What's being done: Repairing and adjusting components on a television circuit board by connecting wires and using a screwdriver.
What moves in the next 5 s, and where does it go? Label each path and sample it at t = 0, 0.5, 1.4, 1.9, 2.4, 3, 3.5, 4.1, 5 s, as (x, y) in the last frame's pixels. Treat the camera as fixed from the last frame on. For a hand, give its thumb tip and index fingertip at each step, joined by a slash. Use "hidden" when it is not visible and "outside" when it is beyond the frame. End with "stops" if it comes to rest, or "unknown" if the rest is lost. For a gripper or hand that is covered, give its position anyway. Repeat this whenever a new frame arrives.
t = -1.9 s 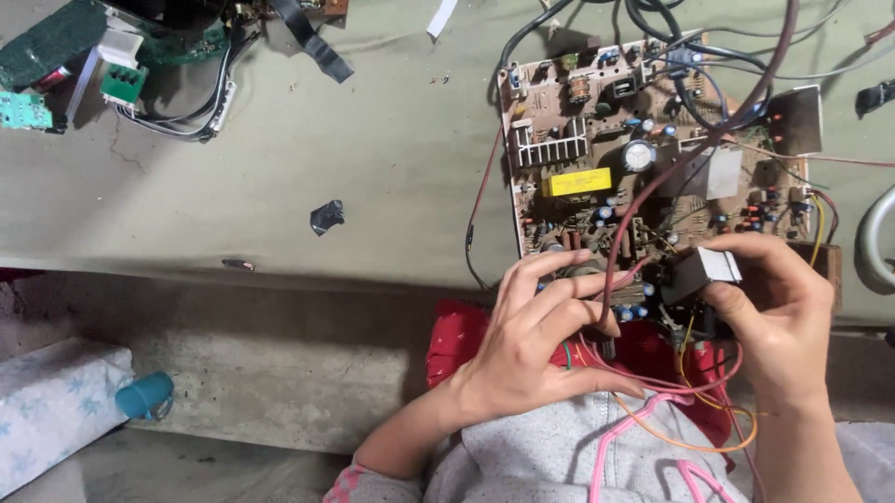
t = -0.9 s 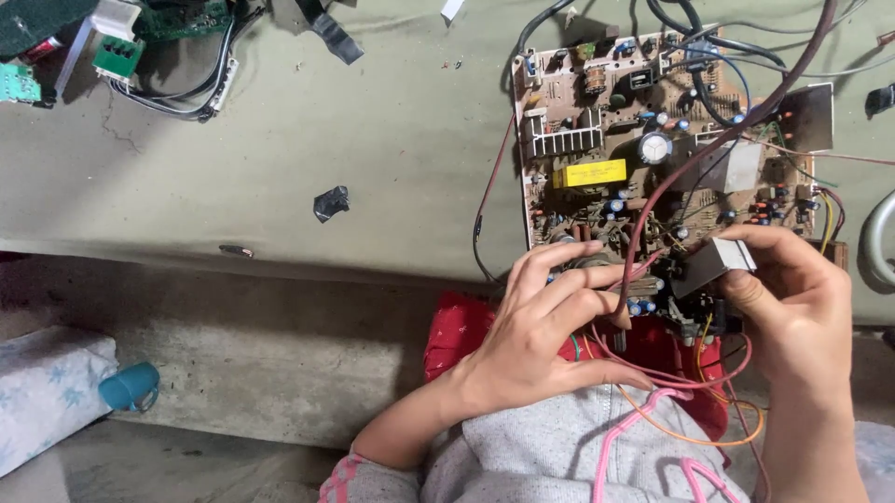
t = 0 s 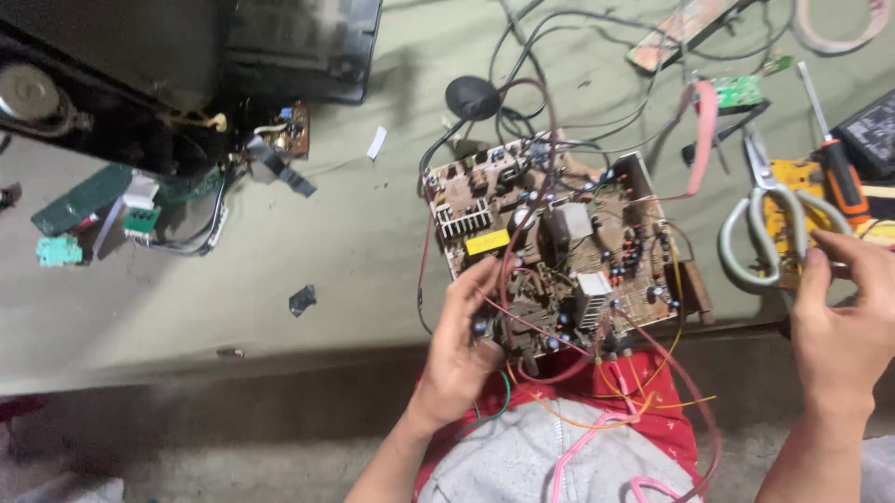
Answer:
orange and black screwdriver: (832, 154) (822, 154) (526, 302) (426, 278) (469, 296) (473, 300) (469, 307) stops
left hand: (500, 343)/(491, 262) (394, 302)/(381, 258) (519, 345)/(529, 276) (422, 286)/(413, 262) (479, 308)/(405, 262) (485, 314)/(419, 275) (448, 322)/(419, 288) (459, 320)/(425, 294) (455, 315)/(433, 298)
right hand: (818, 258)/(824, 237) (837, 193)/(856, 177) (558, 343)/(561, 245) (619, 315)/(616, 287) (610, 334)/(609, 292) (618, 321)/(623, 297) (620, 319)/(627, 298) (620, 318)/(629, 297) (624, 314)/(633, 294)

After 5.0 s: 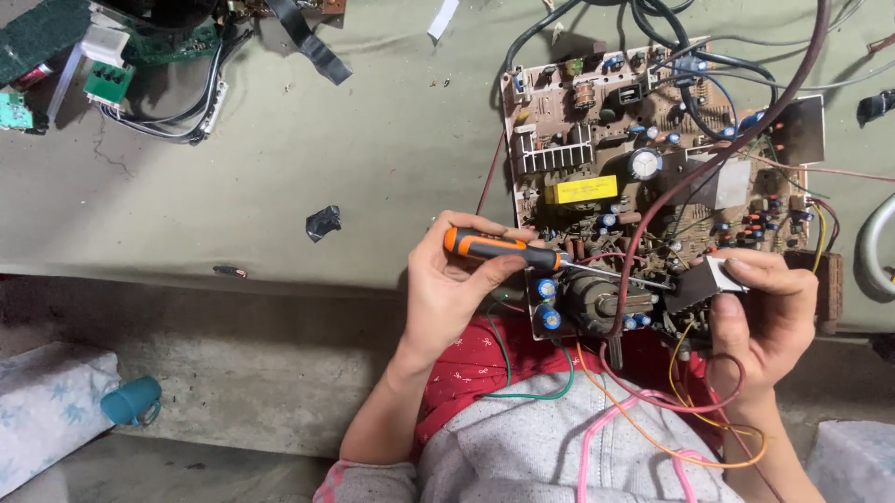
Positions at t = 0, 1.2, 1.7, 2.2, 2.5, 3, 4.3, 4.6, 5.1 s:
orange and black screwdriver: (537, 257) (536, 258) (541, 256) (534, 263) (535, 265) (527, 254) (535, 264) (555, 266) (541, 266)
left hand: (517, 266)/(493, 238) (520, 253)/(489, 247) (523, 267)/(500, 236) (510, 279)/(507, 250) (511, 271)/(505, 254) (501, 251)/(505, 244) (513, 273)/(523, 252) (536, 272)/(543, 254) (522, 263)/(524, 258)
right hand: (721, 298)/(743, 276) (721, 296)/(745, 277) (725, 296)/(748, 278) (700, 301)/(722, 276) (698, 307)/(719, 283) stops

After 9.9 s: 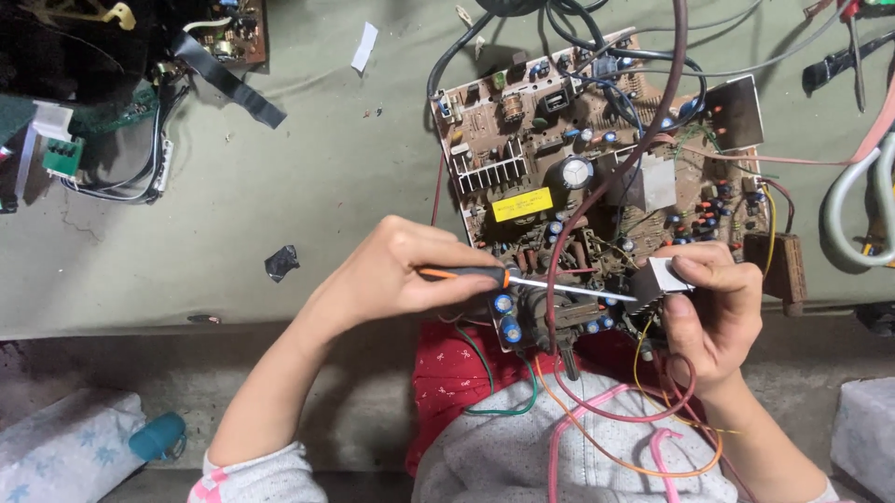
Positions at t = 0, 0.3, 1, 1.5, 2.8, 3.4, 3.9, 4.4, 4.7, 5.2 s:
orange and black screwdriver: (501, 278) (498, 273) (499, 278) (498, 274) (500, 287) (502, 286) (507, 280) (485, 273) (311, 274) (788, 475)
television circuit board: (598, 193) (598, 193) (598, 193) (598, 193) (599, 194) (606, 193) (609, 194) (608, 197) (621, 197) (621, 197)
left hand: (482, 289)/(490, 267) (478, 282)/(485, 262) (481, 290)/(489, 270) (488, 290)/(447, 287) (495, 304)/(477, 299) (478, 278)/(464, 279) (502, 271)/(478, 302) (477, 275)/(439, 310) (314, 300)/(333, 284) (695, 472)/(780, 454)
right hand: (671, 300)/(687, 273) (671, 301)/(687, 275) (675, 298)/(694, 271) (664, 302)/(659, 251) (665, 306)/(669, 264) (672, 308)/(674, 263) (675, 307)/(677, 262) (676, 308)/(665, 256) (678, 296)/(715, 243) (786, 491)/(755, 399)

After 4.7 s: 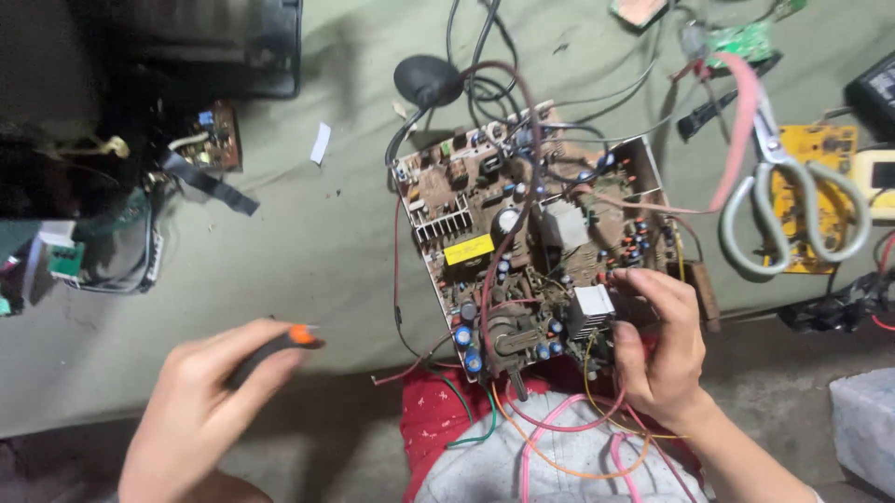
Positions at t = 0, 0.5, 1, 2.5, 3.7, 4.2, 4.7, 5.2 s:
orange and black screwdriver: (291, 340) (646, 409) (635, 405) (481, 331) (604, 228) (794, 93) (708, 86) (708, 86)
small red and clear screwdriver: (702, 73) (702, 73) (702, 73) (745, 77) (862, 278) (825, 264) (755, 283) (383, 319)
left hand: (294, 363)/(312, 346) (634, 486)/(691, 461) outside/(705, 457) (500, 401)/(514, 363) (651, 370)/(731, 296) (888, 162)/outside outside (339, 372)/(346, 316)
right hand: (621, 324)/(641, 276) (709, 494)/(675, 413) outside/(715, 477) (818, 129)/(839, 128) (861, 402)/(849, 360) (829, 370)/(820, 339) (789, 389)/(759, 361) (709, 355)/(680, 328)

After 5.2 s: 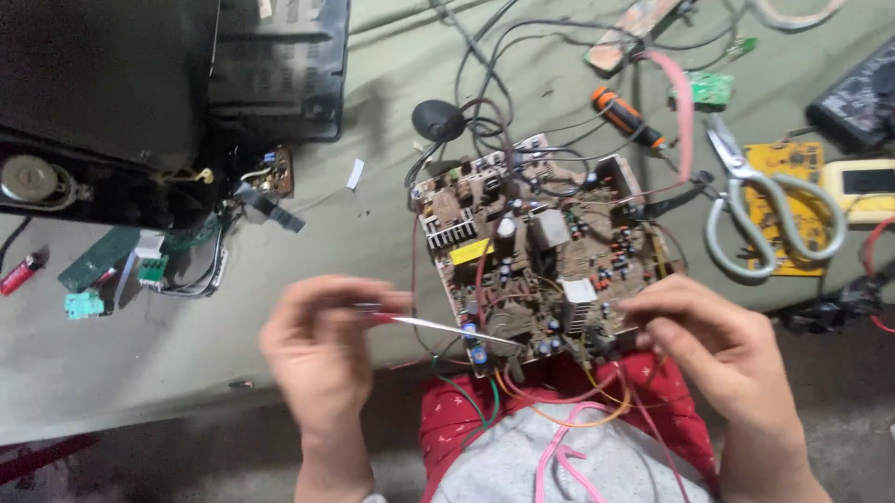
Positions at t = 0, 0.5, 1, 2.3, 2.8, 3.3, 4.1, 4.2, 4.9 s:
small red and clear screwdriver: (392, 317) (444, 312) (477, 304) (475, 309) (475, 316) (481, 317) (475, 312) stops
left hand: (350, 319)/(357, 289) (422, 314)/(421, 298) (462, 309)/(459, 291) (437, 332)/(448, 324) (440, 332)/(443, 344) (434, 339)/(450, 340) (450, 299)/(445, 295) (454, 297)/(449, 293) (428, 328)/(439, 328)
right hand: (650, 333)/(625, 312) (579, 324)/(576, 282) (584, 322)/(585, 285) (583, 319)/(587, 283) (577, 322)/(580, 285) (579, 318)/(583, 285) (584, 311)/(588, 282) (581, 308)/(587, 279) (569, 311)/(575, 281)

